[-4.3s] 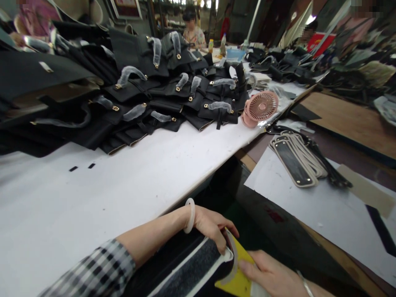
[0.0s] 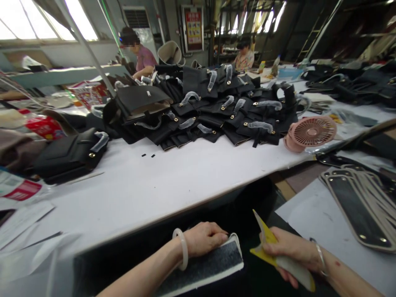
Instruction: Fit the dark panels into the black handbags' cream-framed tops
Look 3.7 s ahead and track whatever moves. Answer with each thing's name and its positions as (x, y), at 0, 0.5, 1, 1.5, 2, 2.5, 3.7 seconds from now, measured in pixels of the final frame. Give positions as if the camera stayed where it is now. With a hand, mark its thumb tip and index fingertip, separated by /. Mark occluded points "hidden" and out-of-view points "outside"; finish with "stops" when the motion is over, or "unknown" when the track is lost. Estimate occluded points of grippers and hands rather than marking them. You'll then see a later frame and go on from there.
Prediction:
yellow notched scraper tool: (277, 252) (249, 232) (248, 232) (249, 238) (250, 249) (254, 270) (252, 242)
left hand: (226, 238)/(227, 249) (226, 238)/(228, 216) (226, 237)/(232, 235) (225, 237)/(230, 237) (227, 239)/(230, 242) (230, 236)/(232, 239) (231, 238)/(235, 234)
right hand: (255, 242)/(259, 258) (232, 215)/(243, 225) (228, 218)/(239, 225) (230, 218)/(239, 228) (231, 226)/(241, 238) (239, 240)/(248, 255) (238, 239)/(238, 230)

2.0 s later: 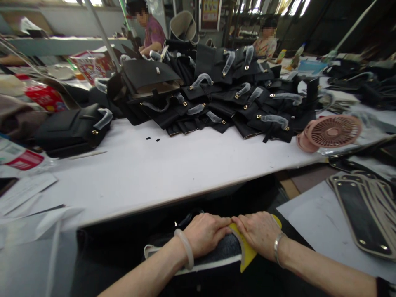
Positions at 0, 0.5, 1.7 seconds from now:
yellow notched scraper tool: (251, 242) (253, 261) (254, 235)
left hand: (231, 230)/(232, 233) (233, 228)/(234, 230) (234, 230)/(237, 226)
right hand: (234, 218)/(242, 230) (241, 232)/(247, 247) (241, 231)/(240, 222)

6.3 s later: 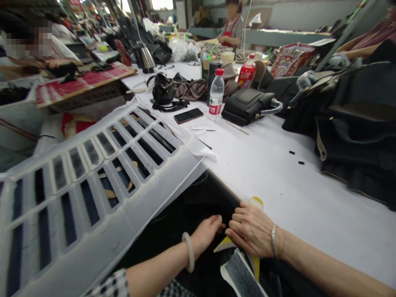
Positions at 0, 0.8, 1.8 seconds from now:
yellow notched scraper tool: (247, 238) (254, 243) (262, 279)
black handbag with cream-framed panel: (245, 280) (253, 290) outside
left hand: (226, 216)/(230, 221) (240, 255)/(242, 258) (236, 259)/(250, 253)
right hand: (228, 232)/(238, 236) (230, 233)/(240, 240) (243, 249)/(249, 265)

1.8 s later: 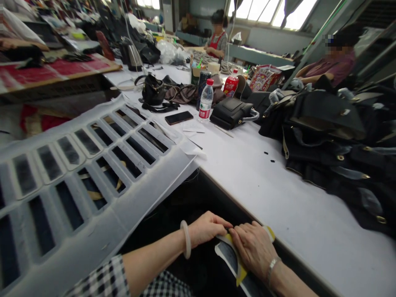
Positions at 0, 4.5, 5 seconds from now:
black handbag with cream-framed panel: (238, 271) outside outside
left hand: (226, 236)/(237, 232) (255, 235)/(255, 234) (234, 210)/(241, 209)

